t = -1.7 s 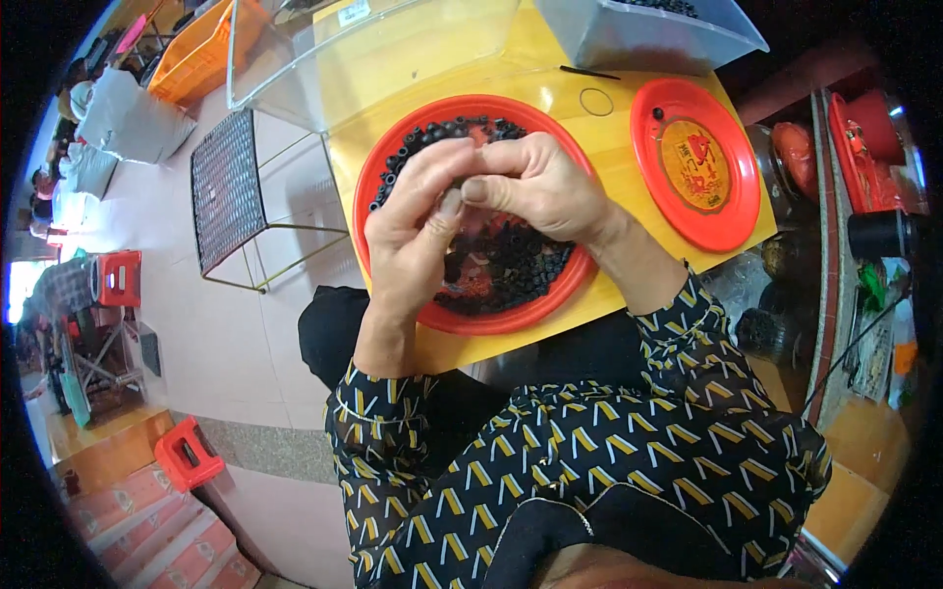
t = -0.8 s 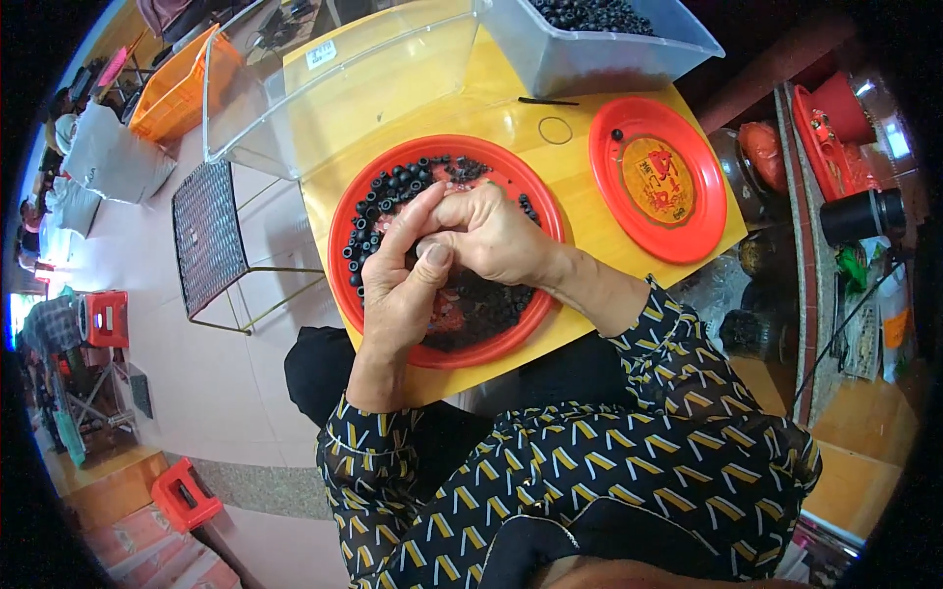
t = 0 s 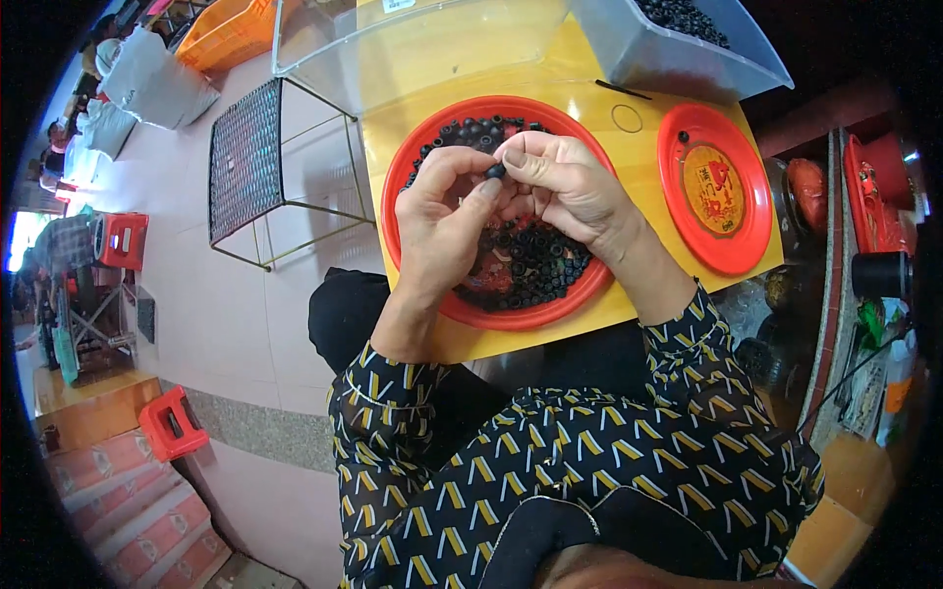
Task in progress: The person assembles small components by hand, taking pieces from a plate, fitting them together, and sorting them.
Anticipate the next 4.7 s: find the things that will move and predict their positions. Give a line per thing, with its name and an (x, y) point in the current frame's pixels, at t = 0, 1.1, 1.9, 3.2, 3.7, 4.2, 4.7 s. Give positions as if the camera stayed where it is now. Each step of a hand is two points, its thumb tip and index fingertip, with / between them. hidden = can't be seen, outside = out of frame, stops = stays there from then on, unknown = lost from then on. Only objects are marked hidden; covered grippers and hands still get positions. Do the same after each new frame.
round black plastic cap: (497, 171) (484, 177) (489, 175) (497, 208) (496, 192) hidden hidden
left hand: (495, 184)/(493, 166) (469, 174)/(482, 163) (476, 183)/(477, 165) (495, 215)/(475, 211) (501, 201)/(487, 187) (438, 171)/(434, 158) (428, 202)/(442, 192)
right hand: (514, 149)/(498, 159) (523, 158)/(507, 147) (518, 167)/(504, 159) (518, 202)/(499, 207) (509, 186)/(497, 188) (670, 9)/(647, 7) (506, 172)/(503, 159)

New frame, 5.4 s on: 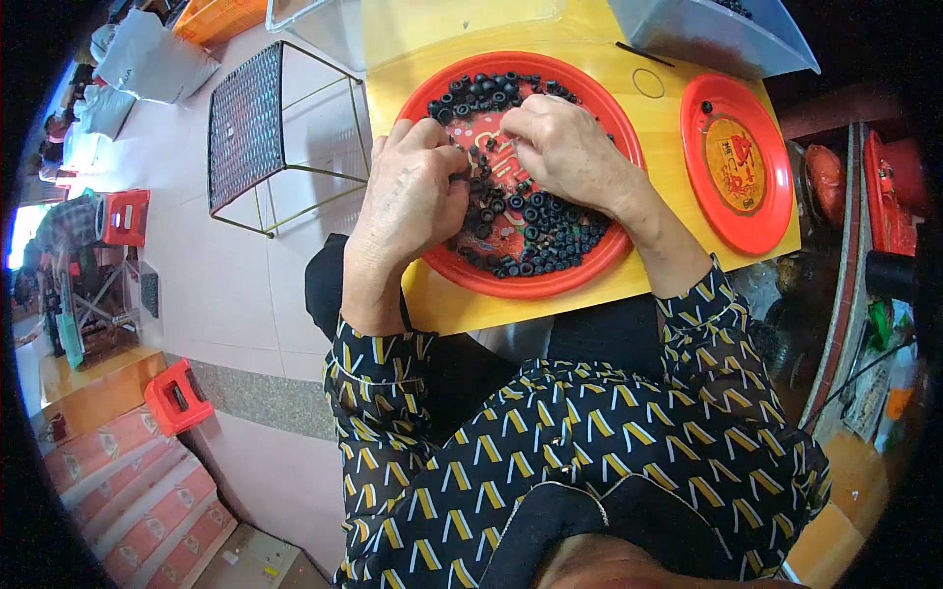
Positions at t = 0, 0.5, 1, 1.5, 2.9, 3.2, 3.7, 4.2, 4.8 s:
round black plastic cap: hidden (468, 134) (483, 139) (485, 135) (433, 115) (472, 132) (485, 134) (493, 137) (509, 155)
left hand: (453, 187)/(461, 168) (457, 129)/(473, 119) (474, 134)/(484, 121) (476, 132)/(480, 117) (428, 122)/(432, 100) (461, 133)/(466, 111) (480, 136)/(483, 117) (493, 145)/(491, 123) (508, 169)/(511, 142)
right hand: (524, 140)/(514, 129) (518, 142)/(506, 134) (520, 128)/(508, 123) (503, 142)/(501, 124) (526, 171)/(518, 160) (517, 153)/(514, 149) (529, 119)/(515, 116) (529, 126)/(519, 128) (530, 141)/(516, 147)

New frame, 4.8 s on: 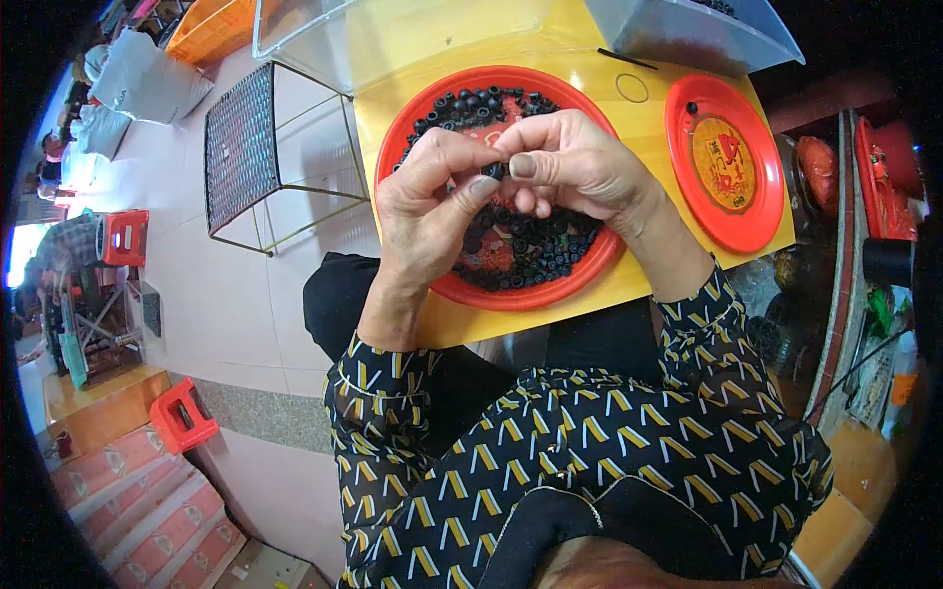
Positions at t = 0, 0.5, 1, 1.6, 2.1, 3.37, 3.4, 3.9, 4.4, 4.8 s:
round black plastic cap: (494, 171) (503, 182) (497, 164) (490, 167) outside hidden hidden hidden hidden hidden
left hand: (493, 184)/(495, 158) (502, 194)/(508, 170) (495, 175)/(498, 152) (499, 180)/(496, 157) (413, 154)/(404, 142) (462, 185)/(461, 178) (462, 182)/(461, 175) (441, 201)/(452, 183) (471, 188)/(476, 165) (491, 178)/(482, 156)
right hand: (512, 155)/(500, 162) (518, 170)/(506, 180) (511, 150)/(496, 164) (503, 160)/(488, 178) outside/(583, 18) (502, 187)/(495, 176) (501, 184)/(496, 172) (514, 143)/(514, 134) (495, 160)/(486, 155) (496, 155)/(487, 146)

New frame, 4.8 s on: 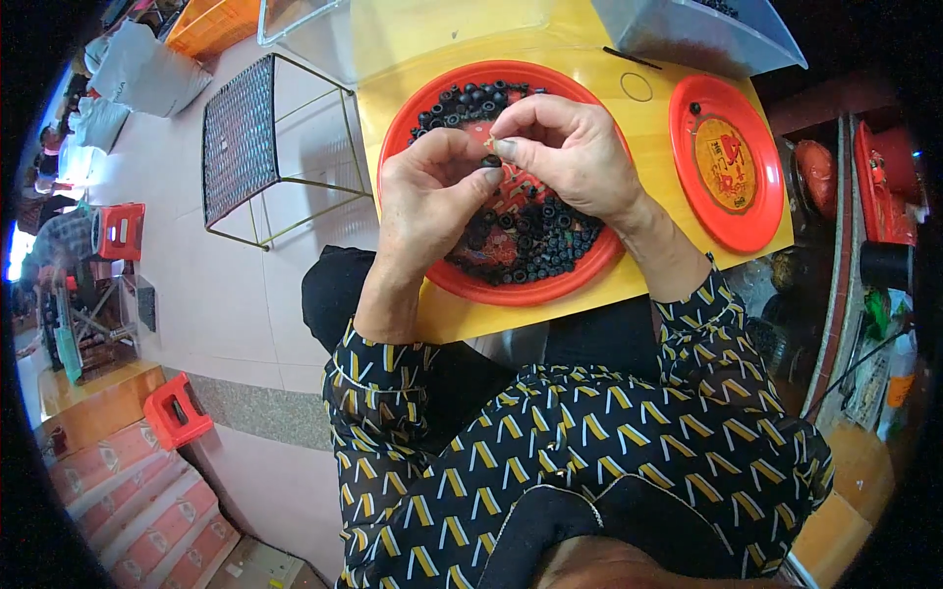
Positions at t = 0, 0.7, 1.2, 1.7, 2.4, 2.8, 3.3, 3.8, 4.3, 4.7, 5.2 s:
round black plastic cap: (491, 162) (427, 134) (434, 137) (467, 151) (485, 152) (489, 155) (504, 185) (491, 177) hidden hidden hidden
left hand: (497, 172)/(488, 149) (422, 141)/(420, 122) (420, 142)/(420, 124) (468, 161)/(461, 133) (489, 164)/(483, 142) (494, 167)/(489, 145) (501, 198)/(503, 168) (493, 189)/(491, 162) (393, 127)/(391, 119) (407, 136)/(401, 126) (432, 175)/(438, 155)
right hand: (503, 149)/(494, 139) (506, 136)/(501, 124) (507, 172)/(489, 159) (508, 132)/(492, 140) (516, 138)/(508, 141) (510, 145)/(504, 147) (520, 171)/(506, 186) (502, 168)/(493, 184) outside (547, 102)/(542, 92) (544, 113)/(534, 108)

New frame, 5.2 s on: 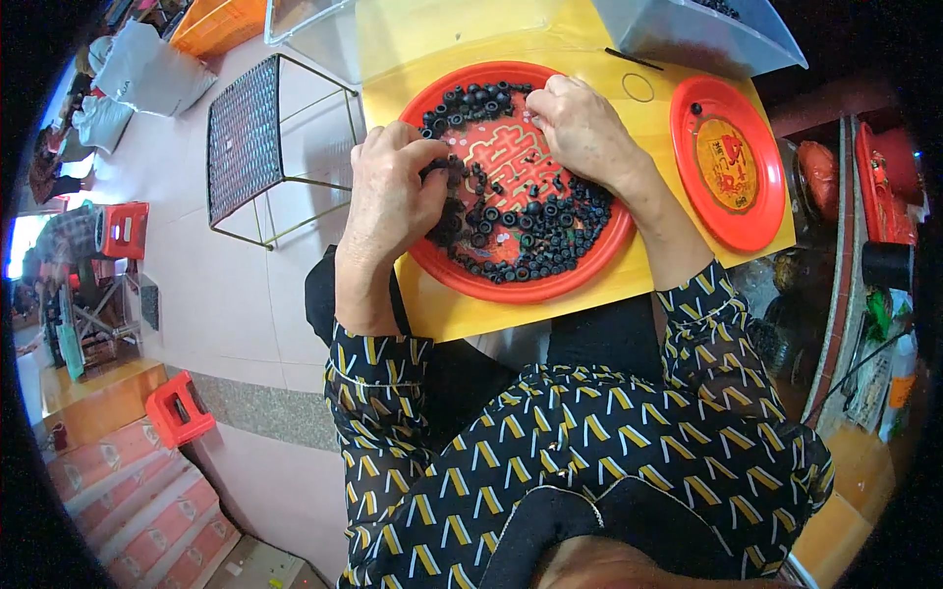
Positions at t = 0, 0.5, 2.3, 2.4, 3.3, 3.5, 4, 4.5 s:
round black plastic cap: hidden hidden (493, 141) (496, 141) (472, 134) (444, 127) (462, 135) (482, 143)
left hand: (437, 173)/(443, 154) (454, 172)/(458, 157) (483, 139)/(488, 130) (487, 140)/(492, 131) (462, 133)/(467, 116) (428, 129)/(434, 111) (456, 143)/(459, 121) (478, 150)/(479, 128)
right hand: (548, 113)/(538, 109) (533, 127)/(530, 121) (525, 136)/(520, 129) (523, 139)/(519, 132) (542, 111)/(541, 105) (560, 122)/(558, 113) (542, 144)/(547, 143) (538, 127)/(518, 130)

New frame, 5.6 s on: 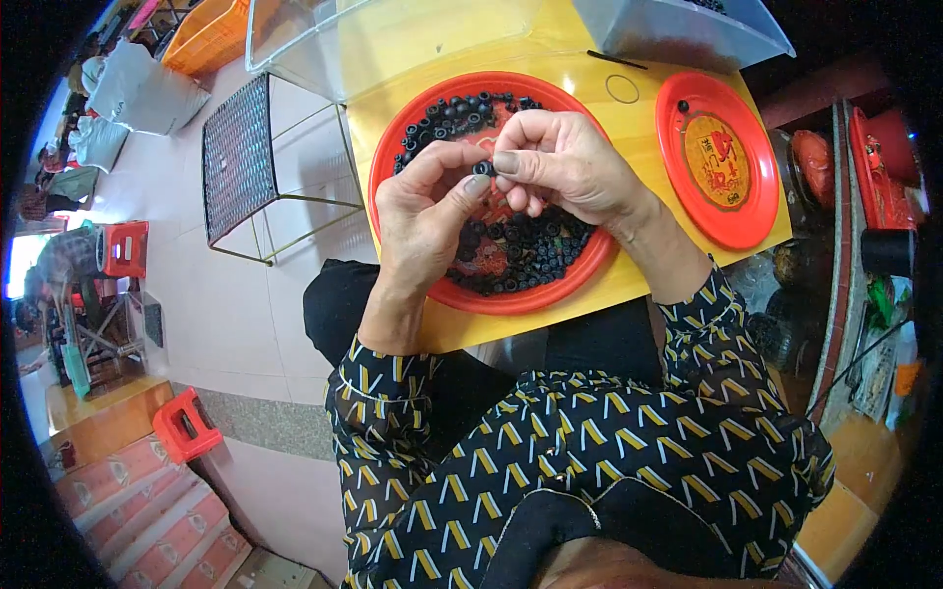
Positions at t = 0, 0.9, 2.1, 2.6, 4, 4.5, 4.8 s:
large red plate of black components: (494, 193) (494, 193) (494, 193) (497, 189) (474, 177) (485, 181) (485, 180)
left hand: (490, 180)/(489, 157) (492, 186)/(489, 162) (379, 148)/(368, 138) (389, 157)/(375, 140) (332, 174)/(350, 160) (339, 249)/(340, 221) (342, 279)/(336, 264)
right hand: (504, 156)/(500, 165) (493, 168)/(479, 181) (644, 134)/(624, 123) (596, 189)/(609, 199) (589, 170)/(598, 182) (596, 170)/(599, 159) (673, 125)/(671, 110)

